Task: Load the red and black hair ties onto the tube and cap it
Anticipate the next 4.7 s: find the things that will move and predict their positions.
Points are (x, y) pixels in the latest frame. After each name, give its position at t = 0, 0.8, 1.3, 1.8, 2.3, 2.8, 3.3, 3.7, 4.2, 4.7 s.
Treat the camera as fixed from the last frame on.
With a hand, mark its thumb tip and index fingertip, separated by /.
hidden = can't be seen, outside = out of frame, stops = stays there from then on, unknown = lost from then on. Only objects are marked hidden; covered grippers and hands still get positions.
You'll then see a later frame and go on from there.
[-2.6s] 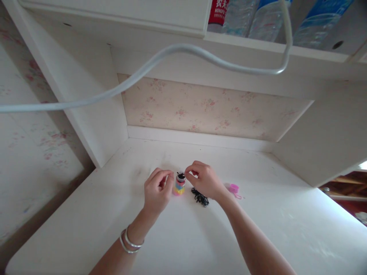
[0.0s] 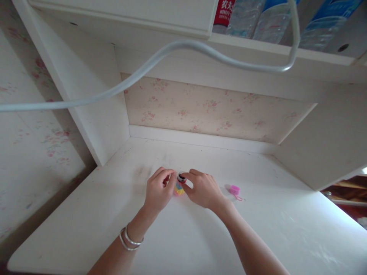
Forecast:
black hair tie: hidden hidden hidden hidden (194, 190) (190, 175) (182, 171) hidden hidden hidden
black hair tie: hidden (211, 196) (212, 198) (212, 196) (213, 197) (212, 197) (212, 197) (212, 197) (212, 196) (187, 176)
left hand: (175, 174)/(177, 176) (196, 202)/(197, 207) (197, 202)/(196, 205) (198, 203)/(197, 206) (197, 199)/(197, 201) (185, 181)/(185, 179) (178, 175)/(178, 176) (178, 176)/(178, 176) (179, 174)/(178, 173) (177, 174)/(178, 171)
right hand: (184, 182)/(180, 179) (214, 201)/(211, 202) (212, 205)/(208, 204) (216, 200)/(211, 199) (218, 200)/(214, 199) (218, 200)/(214, 199) (217, 201)/(213, 200) (217, 201)/(213, 200) (217, 199)/(213, 200) (192, 176)/(188, 176)

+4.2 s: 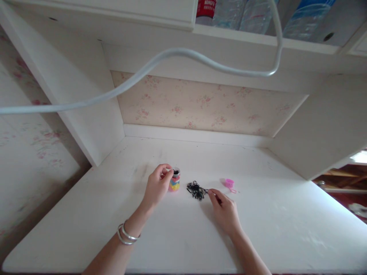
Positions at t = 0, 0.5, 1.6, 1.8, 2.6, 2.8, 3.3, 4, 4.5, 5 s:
black hair tie: (206, 189) (180, 171) (176, 170) hidden hidden hidden hidden hidden hidden hidden
black hair tie: hidden hidden hidden hidden hidden hidden hidden (191, 184) (177, 168) (178, 169)
left hand: (172, 170)/(172, 169) (170, 170)/(172, 167) (171, 170)/(173, 169) (169, 169)/(171, 168) (194, 200)/(195, 198) (194, 200)/(195, 199) (192, 197)/(192, 201) (193, 192)/(193, 192) (173, 173)/(174, 170) (173, 173)/(174, 171)
right hand: (211, 192)/(208, 193) (184, 171)/(181, 172) (180, 171)/(180, 182) (183, 171)/(182, 180) (210, 192)/(206, 192) (209, 190)/(206, 193) (210, 188)/(207, 191) (213, 186)/(209, 187) stops

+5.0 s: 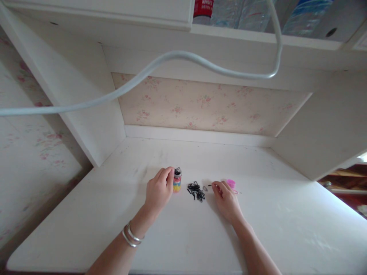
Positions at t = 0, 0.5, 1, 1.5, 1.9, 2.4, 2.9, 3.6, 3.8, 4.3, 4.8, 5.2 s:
black hair tie: (210, 186) (209, 186) (210, 180) (179, 170) (174, 173) hidden hidden hidden hidden hidden hidden hidden
black hair tie: hidden hidden hidden hidden hidden hidden hidden hidden hidden (190, 180) (177, 173) hidden
left hand: (173, 173)/(174, 171) (175, 175)/(177, 173) (169, 171)/(174, 172) (167, 169)/(173, 170) (167, 170)/(173, 171) (166, 170)/(171, 169) (195, 201)/(196, 204) (195, 199)/(194, 202) (193, 198)/(194, 202) (185, 187)/(187, 184) (174, 173)/(175, 173) (175, 174)/(175, 173)
right hand: (214, 186)/(211, 186) (214, 186)/(211, 187) (214, 181)/(212, 181) (184, 172)/(180, 172) (178, 173)/(176, 177) (190, 172)/(186, 175) (213, 192)/(209, 189) (210, 186)/(207, 188) stops

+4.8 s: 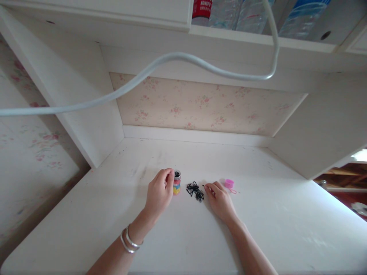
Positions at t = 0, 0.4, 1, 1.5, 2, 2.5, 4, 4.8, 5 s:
black hair tie: (204, 186) (204, 186) (180, 171) (175, 175) hidden hidden hidden hidden hidden
left hand: (173, 174)/(174, 174) (174, 175)/(175, 174) (174, 174)/(174, 170) (174, 176)/(174, 171) (175, 173)/(174, 170) (174, 172)/(173, 171) (189, 197)/(192, 199) (193, 197)/(193, 200) (192, 199)/(193, 200)
right hand: (207, 187)/(204, 189) (208, 187)/(205, 189) (185, 173)/(181, 175) (180, 175)/(176, 180) (179, 173)/(178, 166) (196, 175)/(195, 176) (205, 189)/(204, 192) (208, 186)/(205, 187) (207, 187)/(204, 189)

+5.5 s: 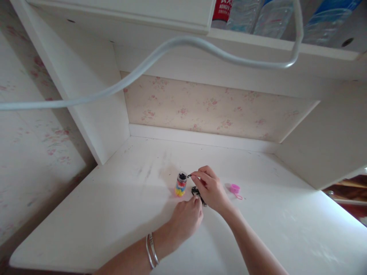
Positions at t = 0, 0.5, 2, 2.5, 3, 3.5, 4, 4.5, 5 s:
left hand: (198, 208)/(199, 207) (200, 206)/(203, 206) (186, 174)/(188, 172) (177, 175)/(181, 175) (175, 177)/(182, 175) (173, 176)/(181, 174) (174, 177)/(182, 174) (172, 176)/(179, 173) (201, 200)/(200, 191)
right hand: (196, 177)/(191, 177) (189, 175)/(183, 175) (211, 186)/(205, 183) (206, 191)/(201, 190) (208, 187)/(204, 191) (210, 183)/(207, 186) (207, 184)/(205, 186) (209, 183)/(205, 186) (210, 185)/(205, 191)

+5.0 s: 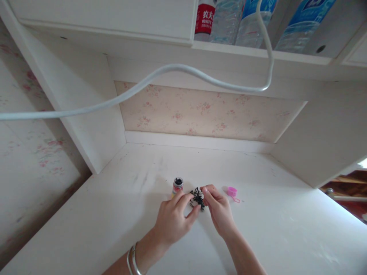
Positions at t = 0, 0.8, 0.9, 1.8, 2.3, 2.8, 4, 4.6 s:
black hair tie: (201, 189) (189, 180) (184, 178) hidden hidden hidden hidden hidden
black hair tie: (192, 203) (162, 172) (161, 171) (170, 175) (172, 174) (176, 177) hidden hidden
left hand: (195, 206)/(194, 197) (165, 180)/(167, 180) (163, 176)/(165, 177) (171, 179)/(172, 180) (172, 179)/(173, 179) (174, 180)/(175, 178) (178, 187)/(179, 180) (177, 187)/(176, 172)
right hand: (204, 190)/(200, 196) (194, 182)/(190, 185) (188, 179)/(185, 181) (177, 181)/(176, 170) (179, 179)/(177, 170) (188, 176)/(188, 174) (177, 188)/(174, 186) (175, 188)/(170, 185)

